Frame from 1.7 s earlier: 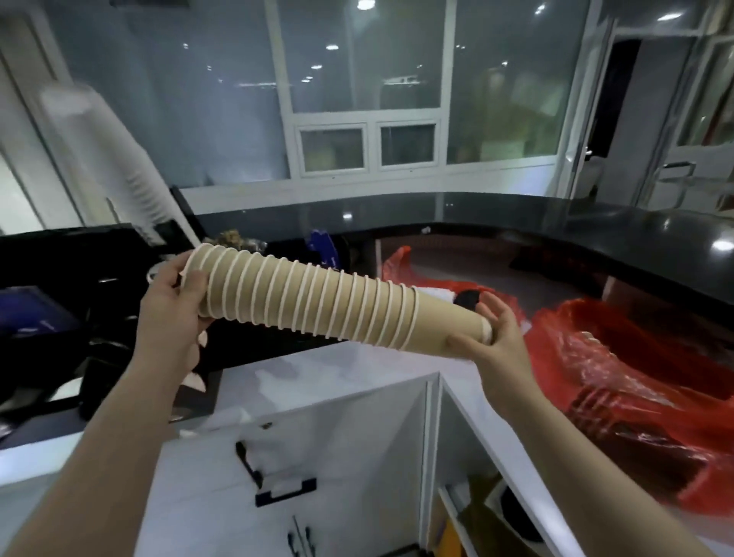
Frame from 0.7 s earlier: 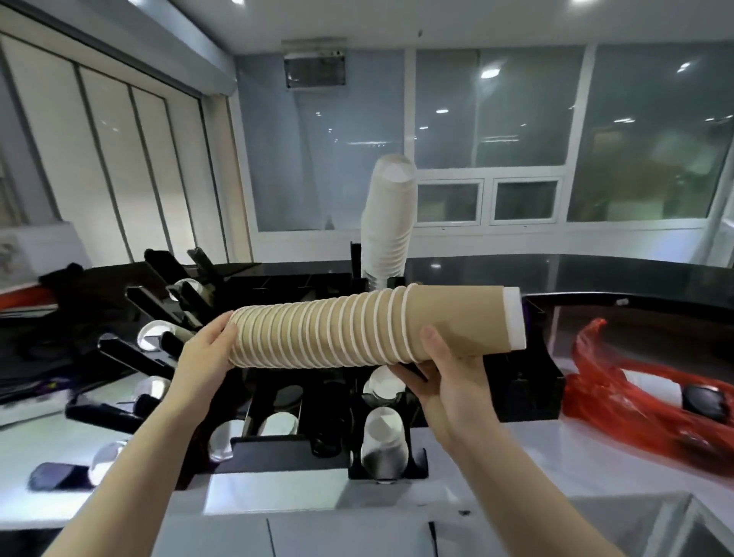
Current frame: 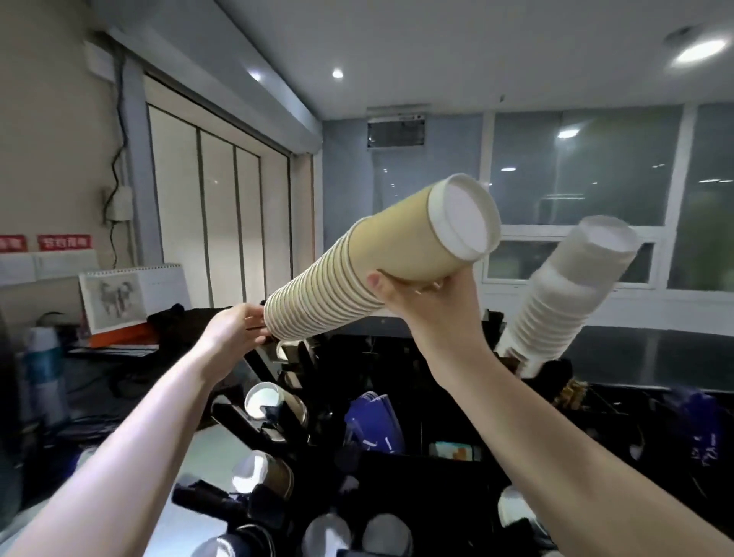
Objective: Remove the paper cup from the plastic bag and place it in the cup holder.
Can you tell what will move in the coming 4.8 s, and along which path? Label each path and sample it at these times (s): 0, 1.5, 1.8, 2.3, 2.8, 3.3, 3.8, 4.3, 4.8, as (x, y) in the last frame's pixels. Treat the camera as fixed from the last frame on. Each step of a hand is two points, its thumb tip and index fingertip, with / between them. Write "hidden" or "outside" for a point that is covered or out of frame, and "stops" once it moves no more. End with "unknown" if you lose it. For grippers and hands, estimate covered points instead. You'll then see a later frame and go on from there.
tall stack of tan paper cups: (378, 262) (256, 290) (257, 300) stops
left hand: (259, 322)/(273, 316) (223, 337)/(233, 324) (228, 376)/(244, 339) (464, 487)/(481, 409) outside outside unknown
right hand: (365, 278)/(415, 228) (233, 313)/(268, 271) (254, 359)/(273, 314) (500, 515)/(507, 422) outside unknown

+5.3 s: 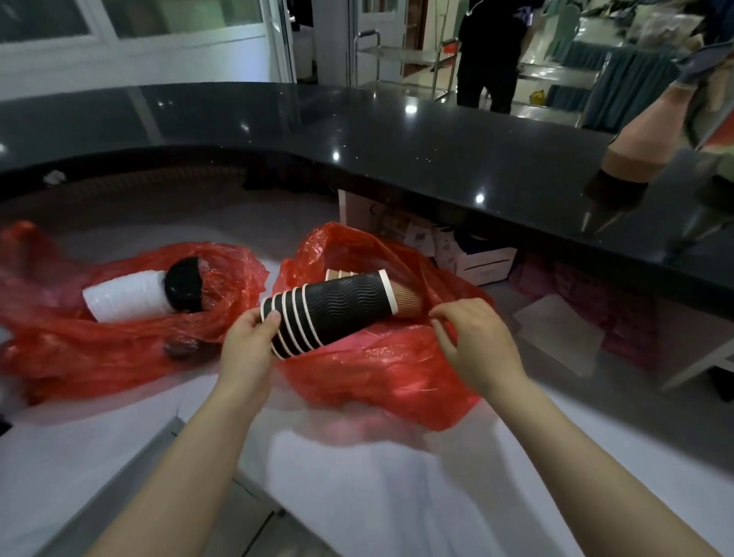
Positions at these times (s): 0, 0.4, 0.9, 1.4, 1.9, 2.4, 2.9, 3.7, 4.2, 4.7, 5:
stack of black ripple paper cups: (329, 311) (269, 320) (278, 335) (311, 354) (241, 365) outside hidden hidden hidden hidden hidden
stack of brown ribbed paper cups: (396, 295) (372, 296) (370, 301) (378, 294) (361, 292) (182, 358) hidden hidden hidden hidden hidden
large red plastic bag: (384, 333) (381, 364) stops
left hand: (272, 314)/(281, 306) (205, 344)/(207, 328) (251, 351)/(239, 333) (304, 385)/(271, 322) (255, 405)/(213, 357) outside unknown
right hand: (437, 324)/(435, 319) (406, 320)/(405, 284) (388, 333)/(399, 296) (410, 314)/(412, 298) (413, 305)/(401, 300) (243, 357)/(219, 348) unknown

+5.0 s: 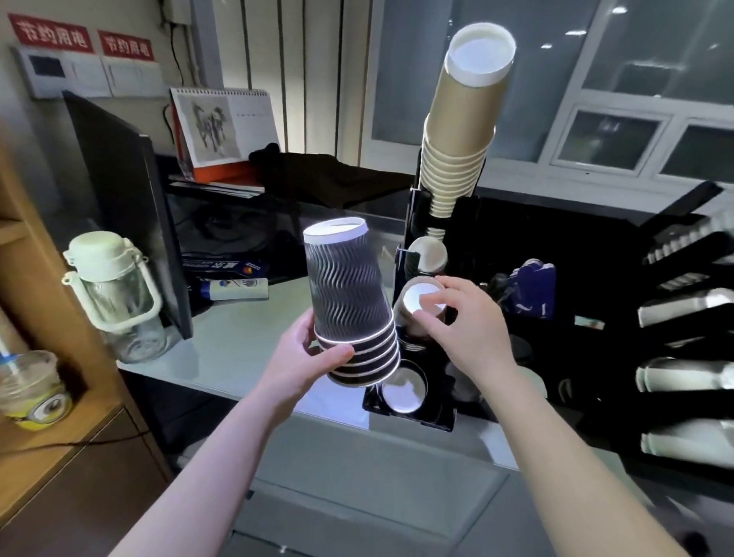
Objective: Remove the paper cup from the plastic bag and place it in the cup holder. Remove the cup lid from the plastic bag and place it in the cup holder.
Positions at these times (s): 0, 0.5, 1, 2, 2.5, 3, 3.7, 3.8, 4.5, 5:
stack of black ripple paper cups: (351, 302) (399, 328) (433, 346) (412, 382) (403, 380) stops
left hand: (355, 353)/(347, 312) (393, 389)/(394, 327) (386, 388)/(376, 325) (368, 408)/(368, 352) (423, 408)/(430, 344) outside outside outside outside outside
right hand: (415, 312)/(419, 309) (392, 349)/(423, 252) (425, 350)/(461, 288) (409, 412)/(421, 375) (444, 414)/(451, 371) outside outside outside outside outside

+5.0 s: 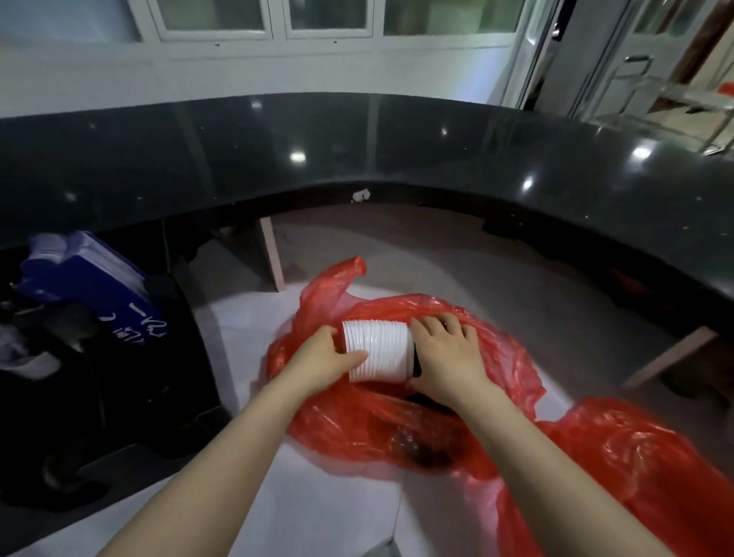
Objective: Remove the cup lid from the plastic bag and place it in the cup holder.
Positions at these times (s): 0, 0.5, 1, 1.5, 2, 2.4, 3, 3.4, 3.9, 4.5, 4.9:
stack of white cup lids: (377, 350) (368, 308) (272, 305) outside outside hidden hidden hidden hidden hidden outside
left hand: (365, 352)/(343, 333) (340, 306)/(344, 290) (224, 318)/(250, 299) outside outside unknown
right hand: (407, 372)/(412, 315) (381, 344)/(399, 283) (267, 357)/(292, 239) outside outside unknown

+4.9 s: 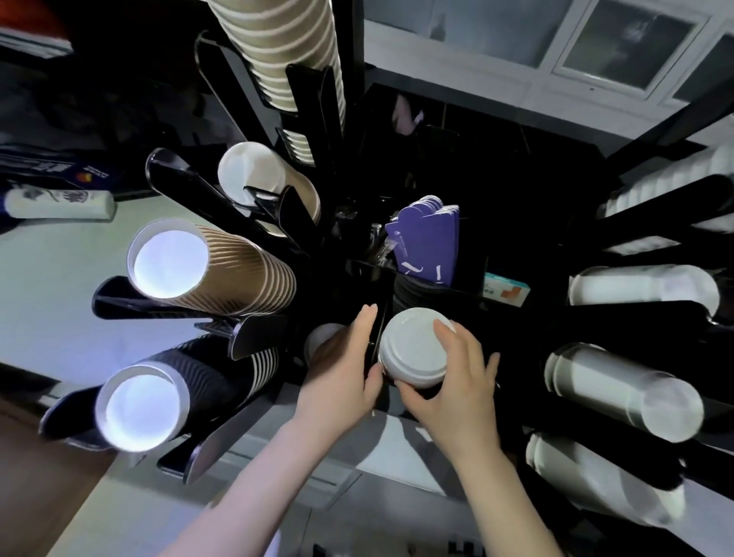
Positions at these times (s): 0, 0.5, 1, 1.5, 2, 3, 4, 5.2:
left hand: (377, 366)/(370, 304) (382, 376)/(385, 318) (378, 397)/(387, 330) outside/(380, 512) outside outside outside outside
right hand: (398, 381)/(435, 322) (408, 360)/(411, 334) (400, 384)/(423, 324) outside/(432, 505) outside outside outside outside

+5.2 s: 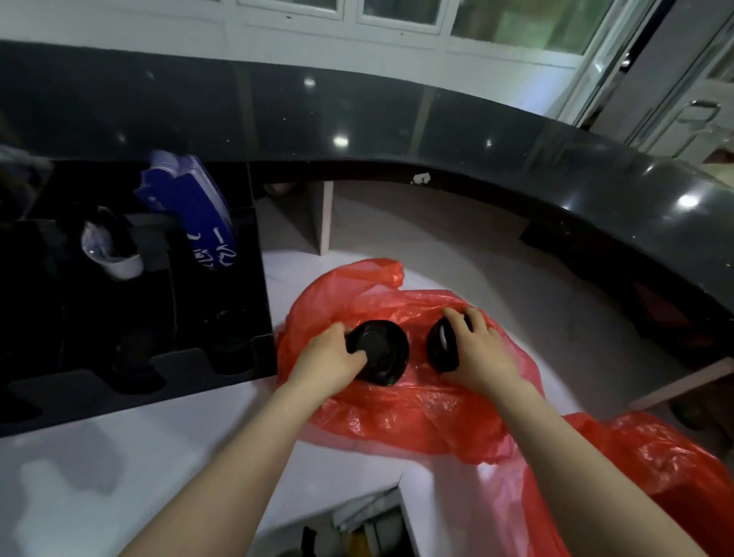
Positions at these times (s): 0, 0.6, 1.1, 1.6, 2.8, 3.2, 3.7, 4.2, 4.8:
stack of black cup lids: (445, 345) (456, 352) (452, 357) (441, 363) (459, 359) (459, 351) (468, 346) (476, 345) (503, 341)
short stack of black cup lids: (377, 351) (391, 375) (402, 374) (431, 369) (452, 367) (451, 360) (454, 353) (459, 349) (480, 336)
left hand: (361, 349)/(351, 330) (367, 362)/(380, 335) (376, 363)/(395, 343) (403, 354)/(416, 338) (420, 373)/(430, 353) (421, 373)/(429, 353) (418, 365)/(424, 351) (436, 355)/(438, 341) (461, 342)/(469, 334)
right hand: (438, 375)/(445, 309) (448, 362)/(470, 308) (437, 388)/(460, 312) (439, 367)/(447, 319) (451, 397)/(467, 326) (456, 379)/(475, 323) (463, 370)/(492, 318) (472, 366)/(505, 320) (497, 356)/(540, 331)

